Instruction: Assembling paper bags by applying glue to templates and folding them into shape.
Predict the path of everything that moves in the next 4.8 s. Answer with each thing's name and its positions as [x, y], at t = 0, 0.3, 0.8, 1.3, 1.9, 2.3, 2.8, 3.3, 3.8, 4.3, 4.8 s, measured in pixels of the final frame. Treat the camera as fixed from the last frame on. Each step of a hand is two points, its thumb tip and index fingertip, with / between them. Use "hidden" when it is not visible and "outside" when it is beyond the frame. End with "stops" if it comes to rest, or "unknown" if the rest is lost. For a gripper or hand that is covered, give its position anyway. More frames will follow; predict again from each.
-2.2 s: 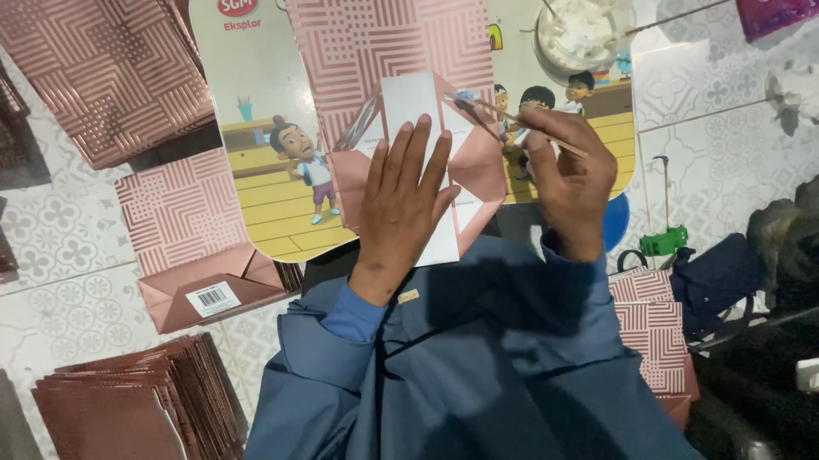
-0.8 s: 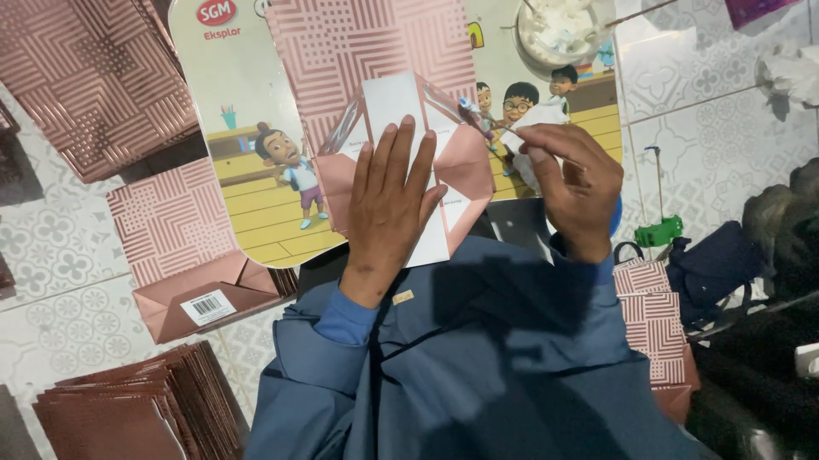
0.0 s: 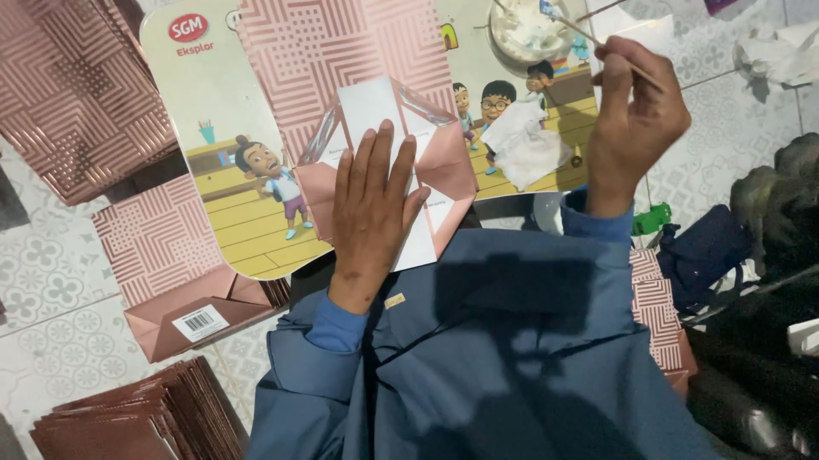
wooden glue stick with blue tip: [604, 47] [587, 29] [614, 26] [509, 212] [502, 226] [494, 256] [490, 250] [485, 252] [507, 210] [498, 250] [464, 246]
pink patterned paper bag: [365, 115] [362, 113] [359, 113] [356, 116] [357, 115] [355, 115] [356, 116] [355, 116] [353, 115] [353, 116] [357, 130]
left hand: [425, 189]/[409, 137] [425, 188]/[403, 139] [419, 184]/[409, 136] [426, 188]/[400, 126] [424, 186]/[400, 126] [424, 186]/[399, 126] [426, 185]/[399, 126] [423, 186]/[398, 127] [422, 185]/[397, 126] [424, 186]/[399, 139] [382, 159]/[391, 136]
right hand: [610, 57]/[613, 41] [569, 28]/[565, 13] [612, 27]/[611, 19] [520, 212]/[511, 209] [503, 232]/[498, 225] [496, 261]/[489, 253] [491, 256]/[487, 245] [486, 258]/[480, 251] [513, 212]/[509, 206] [502, 253]/[499, 249] [474, 251]/[468, 238]

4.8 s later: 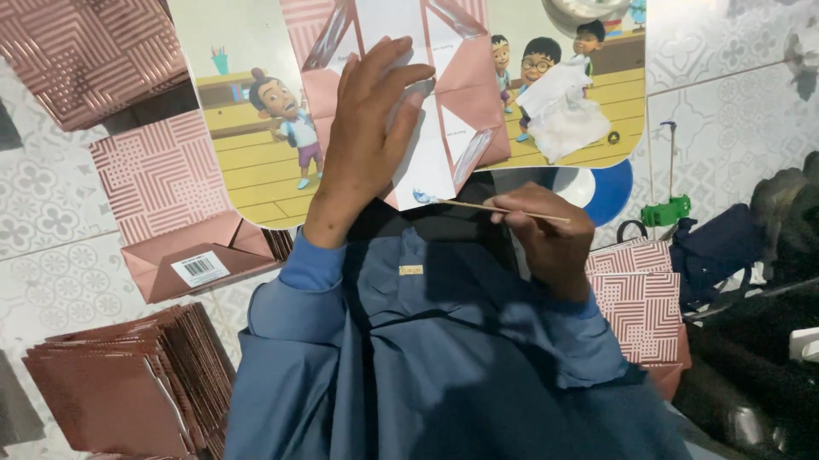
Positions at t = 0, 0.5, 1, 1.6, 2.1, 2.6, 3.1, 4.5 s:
wooden glue stick with blue tip: [493, 208] [476, 208] [487, 213] outside outside [529, 167] [496, 197] [494, 225]
pink patterned paper bag: [393, 61] [400, 69] [402, 69] [400, 41] [399, 39] [403, 66] stops
left hand: [417, 99]/[430, 73] [391, 167]/[378, 113] [393, 187]/[378, 113] [401, 206]/[384, 119] [400, 207]/[385, 118] stops
right hand: [503, 215]/[498, 200] [485, 214]/[481, 202] [500, 231]/[493, 224] [697, 2]/outside outside [552, 165]/[550, 160] [503, 202]/[505, 194] [505, 245]/[492, 234]

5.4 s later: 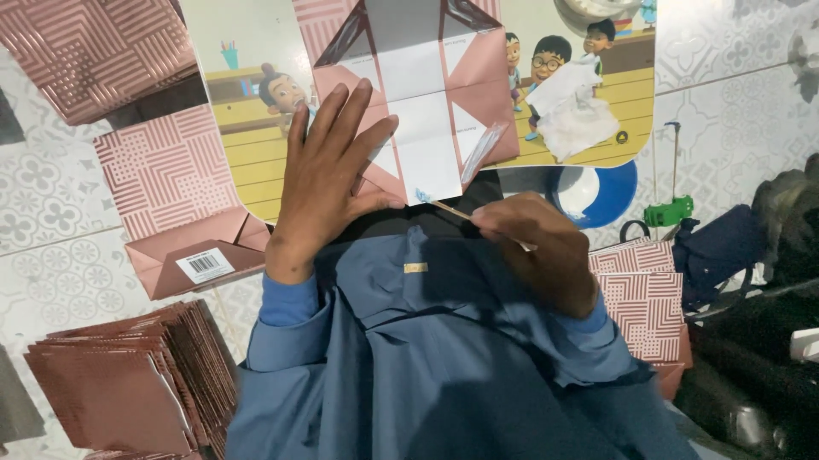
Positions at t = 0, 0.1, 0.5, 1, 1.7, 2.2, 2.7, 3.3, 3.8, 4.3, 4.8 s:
wooden glue stick with blue tip: [476, 221] [500, 203] outside [563, 84] [414, 193] [426, 192] [458, 208] [439, 210] [458, 216] [472, 224] outside
pink patterned paper bag: [409, 65] [410, 62] [404, 45] [408, 49] [404, 71] [405, 71] [406, 69] [404, 64] [405, 64] [407, 65] [407, 48]
left hand: [400, 208]/[392, 121] [404, 208]/[391, 120] [403, 204]/[379, 124] [398, 195]/[380, 118] [403, 211]/[356, 105] [399, 211]/[357, 106] [405, 210]/[354, 100] [401, 208]/[354, 99] [402, 207]/[356, 99] [403, 207]/[358, 100] [397, 224]/[357, 108]
right hand: [484, 228]/[480, 215] [517, 205]/[513, 204] outside outside [421, 198]/[415, 192] [433, 198]/[429, 190] [458, 211]/[453, 203] [452, 222]/[440, 214] [474, 234]/[460, 225] [491, 240]/[472, 235] [667, 19]/outside

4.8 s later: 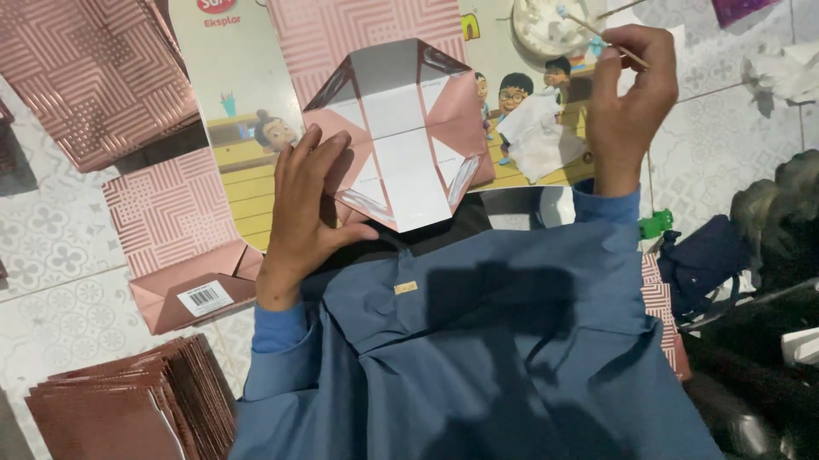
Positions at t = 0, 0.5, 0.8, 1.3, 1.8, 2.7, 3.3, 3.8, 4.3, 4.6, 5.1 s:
wooden glue stick with blue tip: [604, 38] [594, 53] stops
left hand: [385, 243]/[346, 141] [389, 192]/[333, 62] [387, 250]/[359, 99] [390, 175]/[360, 103] [385, 187]/[388, 160] [404, 170]/[386, 118] [371, 147]/[335, 104] [366, 150]/[308, 109] [386, 150]/[309, 109] [433, 148]/[396, 85] [421, 141]/[385, 83]
right hand: [609, 56]/[608, 37] [494, 187]/[556, 109] [457, 197]/[478, 89] [422, 171]/[448, 68] [427, 203]/[416, 153] [392, 133]/[386, 82] [378, 137]/[380, 80] [376, 140]/[375, 84] [379, 142]/[377, 85] [390, 148]/[387, 83] [405, 130]/[415, 63]

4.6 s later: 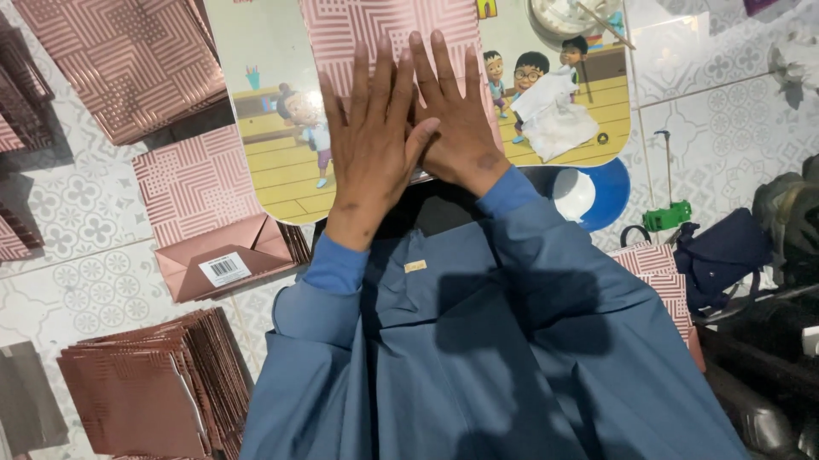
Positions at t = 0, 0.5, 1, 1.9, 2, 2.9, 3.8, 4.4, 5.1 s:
left hand: [440, 120]/[405, 56] [429, 113]/[394, 54] [416, 110]/[404, 59] [375, 108]/[341, 61] [376, 108]/[341, 61] [358, 110]/[333, 59] [403, 124]/[374, 74] stops
right hand: [399, 123]/[397, 57] [414, 103]/[425, 35] [471, 38]/outside [400, 85]/[395, 32] [400, 85]/[396, 35] [458, 49]/outside [393, 97]/[393, 38] [410, 101]/[416, 32] [431, 123]/[442, 40]

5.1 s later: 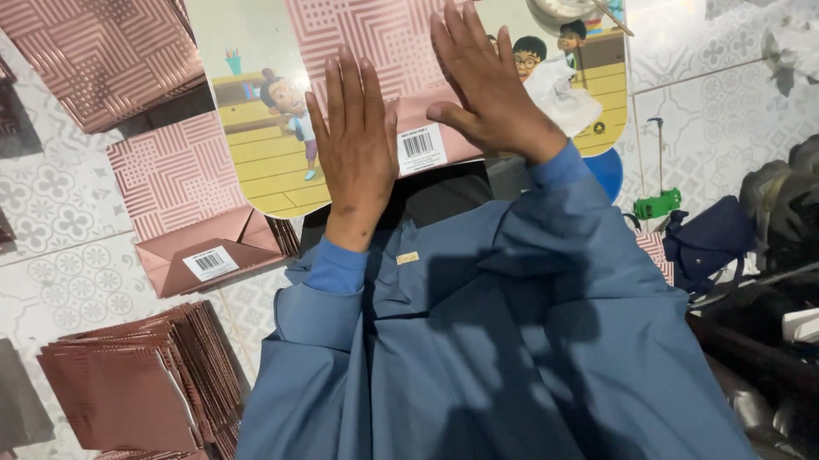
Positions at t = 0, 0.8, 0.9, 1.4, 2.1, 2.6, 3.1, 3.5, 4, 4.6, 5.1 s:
pink patterned paper bag: [390, 78] [395, 77] [393, 72] [400, 69] [396, 70] [392, 71] [398, 83] [392, 61] [391, 74] [401, 69] [393, 69]
left hand: [394, 111]/[365, 63] [428, 140]/[414, 89] [430, 141]/[415, 89] [421, 140]/[407, 94] [413, 136]/[394, 89] [389, 139]/[379, 93] [398, 141]/[385, 95] [393, 141]/[387, 96] [397, 140]/[373, 92] [390, 142]/[368, 89] [379, 127]/[337, 83]
right hand: [425, 113]/[435, 27] [419, 120]/[436, 28] [423, 123]/[444, 21] [402, 49]/outside [416, 39]/outside [379, 52]/outside [393, 55]/[393, 2] [431, 38]/outside [400, 74]/[405, 15] [403, 85]/[412, 11] [415, 72]/[414, 15]

